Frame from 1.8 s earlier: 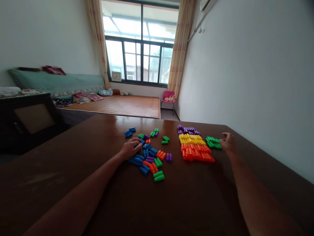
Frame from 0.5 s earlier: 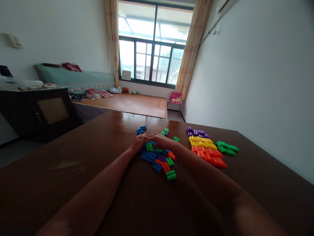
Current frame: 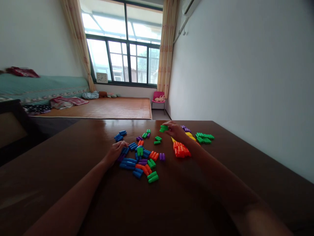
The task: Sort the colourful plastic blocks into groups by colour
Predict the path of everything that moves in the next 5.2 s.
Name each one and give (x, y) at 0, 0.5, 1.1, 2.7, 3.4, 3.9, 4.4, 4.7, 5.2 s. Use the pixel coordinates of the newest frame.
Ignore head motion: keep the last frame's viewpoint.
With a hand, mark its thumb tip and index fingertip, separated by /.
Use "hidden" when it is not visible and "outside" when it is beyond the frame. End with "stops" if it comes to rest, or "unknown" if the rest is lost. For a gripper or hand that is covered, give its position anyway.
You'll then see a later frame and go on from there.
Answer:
green plastic block: (164, 128) (209, 137) (203, 136) hidden hidden hidden hidden hidden hidden
small green plastic block: (149, 131) (149, 131) (149, 131) hidden (143, 134) (147, 136) (151, 137) (151, 134) (148, 137)
purple single plastic block: (149, 135) (149, 135) (149, 135) hidden hidden (151, 141) (154, 141) stops
left hand: (126, 141)/(128, 148) (129, 143)/(129, 149) (130, 144)/(130, 149) (130, 146)/(131, 152) stops
right hand: (166, 132)/(163, 127) (209, 136)/(212, 138) (203, 136)/(206, 137) unknown

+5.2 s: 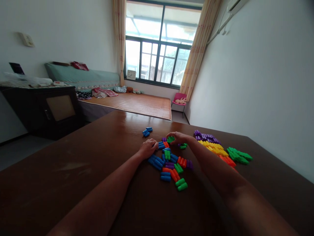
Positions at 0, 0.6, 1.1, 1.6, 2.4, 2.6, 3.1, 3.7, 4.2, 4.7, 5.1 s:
green double plastic block: (170, 140) (171, 142) (214, 138) (251, 162) (253, 162) (252, 161) (257, 162) (257, 162) hidden hidden hidden
small green plastic block: (172, 138) (173, 139) (215, 135) (257, 162) (254, 161) (252, 160) hidden hidden hidden hidden hidden
green plastic block: (185, 145) (185, 145) (185, 145) (185, 145) (185, 145) (185, 145) (185, 145) (184, 143) (246, 153) hidden hidden
right hand: (172, 145)/(167, 137) (173, 146)/(170, 137) (214, 143)/(212, 133) (251, 161)/(257, 161) (253, 164)/(255, 162) (251, 164)/(253, 162) (227, 146)/(223, 143) (183, 144)/(184, 141) (245, 153)/(245, 150) unknown

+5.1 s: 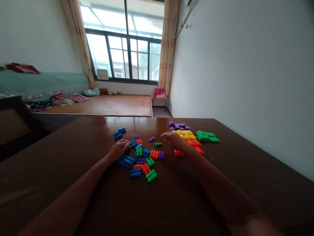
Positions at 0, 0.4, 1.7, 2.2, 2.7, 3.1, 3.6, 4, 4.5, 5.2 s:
green single plastic block: (158, 144) (162, 139) hidden hidden hidden hidden hidden hidden hidden hidden
green double plastic block: (150, 161) (150, 161) (150, 161) (149, 161) (212, 130) (211, 136) hidden hidden hidden hidden
green double plastic block: (152, 176) (152, 176) (152, 176) (152, 176) (152, 176) (152, 176) (152, 176) (156, 171) (219, 136) hidden
right hand: (166, 138)/(162, 136) (163, 140)/(161, 139) (153, 147)/(150, 146) (151, 165)/(148, 159) (208, 126)/(210, 124) (212, 135)/(213, 137) (164, 155)/(160, 152) (162, 175)/(155, 168) (216, 135)/(218, 134) (207, 124)/(206, 123)

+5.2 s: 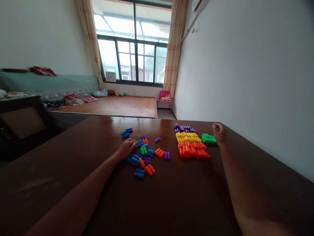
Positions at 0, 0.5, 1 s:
green double plastic block: (143, 150) (143, 152) (190, 127)
right hand: (212, 127)/(211, 126) (145, 151)/(139, 153) (189, 128)/(192, 128)

